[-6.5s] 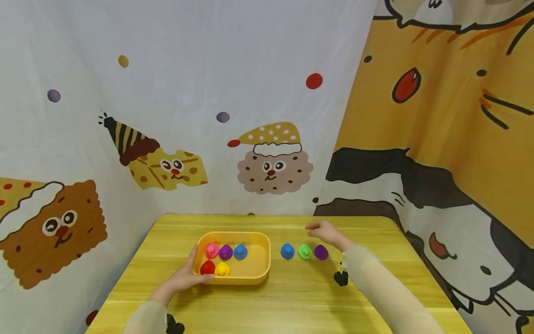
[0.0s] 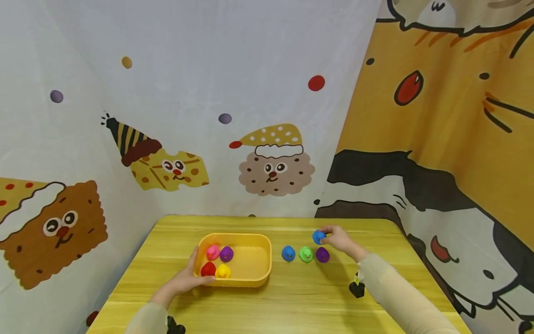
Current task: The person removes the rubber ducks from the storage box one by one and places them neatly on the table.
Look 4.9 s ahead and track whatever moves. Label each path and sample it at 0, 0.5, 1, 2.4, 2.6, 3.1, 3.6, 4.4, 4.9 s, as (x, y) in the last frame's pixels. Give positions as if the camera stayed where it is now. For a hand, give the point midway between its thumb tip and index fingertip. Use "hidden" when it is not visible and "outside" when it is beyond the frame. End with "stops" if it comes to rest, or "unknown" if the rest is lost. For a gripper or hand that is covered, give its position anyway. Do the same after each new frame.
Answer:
blue rubber duck: (319, 237) (331, 240) (336, 243) (338, 252) stops
right hand: (322, 238) (334, 241) (340, 243) (342, 254) (342, 254) (343, 254) (343, 254) (321, 236) (292, 231)

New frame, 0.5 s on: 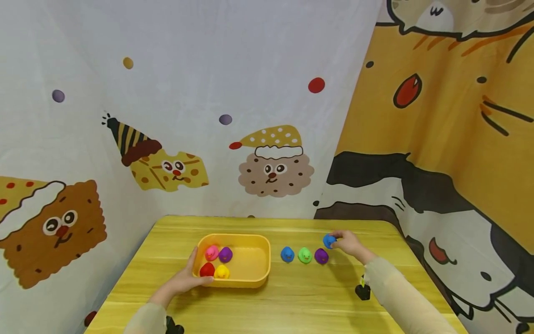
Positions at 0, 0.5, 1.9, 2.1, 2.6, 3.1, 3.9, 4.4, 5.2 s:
blue rubber duck: (330, 241) (335, 244) (337, 253) stops
right hand: (333, 242) (339, 244) (341, 255) (341, 255) (342, 255) (342, 255) (320, 237) (291, 232) (252, 238)

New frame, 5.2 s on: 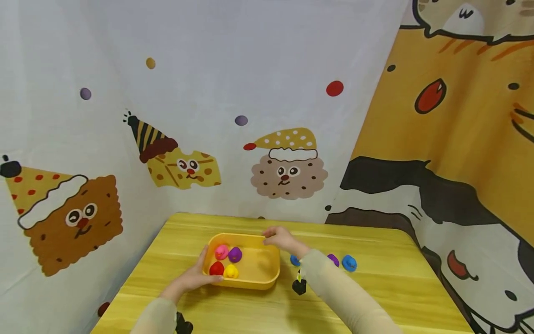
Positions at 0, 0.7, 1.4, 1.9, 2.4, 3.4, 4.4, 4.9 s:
purple rubber duck: (235, 254) (235, 254) (234, 255) (235, 255) (235, 255) (242, 250) (256, 245) (267, 245)
right hand: (263, 240) (244, 246) (235, 253) (234, 255) (234, 256) (242, 251) (257, 247) (268, 247)

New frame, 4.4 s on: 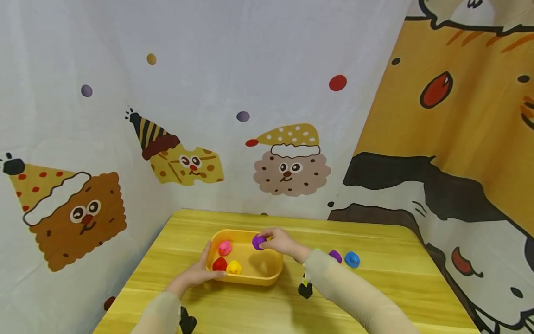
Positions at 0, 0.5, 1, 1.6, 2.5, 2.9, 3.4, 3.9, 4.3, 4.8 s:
purple rubber duck: (259, 242) (269, 242) (281, 245) (293, 251) (300, 268) (301, 272) stops
right hand: (259, 244) (270, 244) (282, 246) (294, 252) (301, 269) (302, 273) (303, 275) stops

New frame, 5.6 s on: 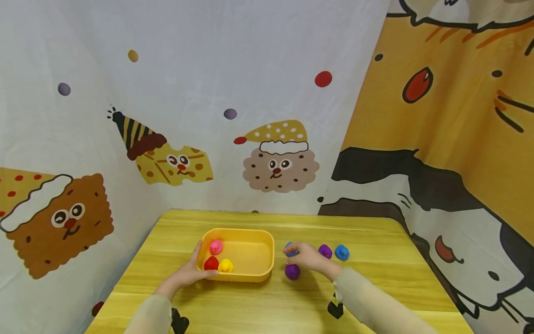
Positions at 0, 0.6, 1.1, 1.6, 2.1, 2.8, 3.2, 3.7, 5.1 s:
yellow rubber duck: (226, 266) (226, 266) (226, 266) (226, 266) (226, 266) (226, 267) (226, 267) (228, 263) (250, 246)
right hand: (285, 258) (256, 249) (236, 253) (227, 258) (222, 266) (224, 269) (225, 269) (228, 262) (251, 246)

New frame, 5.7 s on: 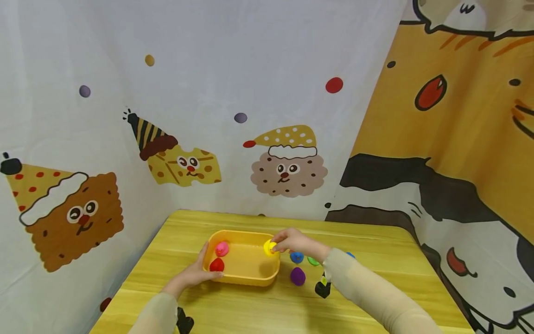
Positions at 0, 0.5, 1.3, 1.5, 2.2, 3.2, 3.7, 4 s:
yellow rubber duck: (270, 248) (283, 250) (302, 261) (305, 264) (315, 270) (317, 279) stops
right hand: (272, 247) (286, 250) (304, 261) (307, 264) (317, 272) (319, 282) stops

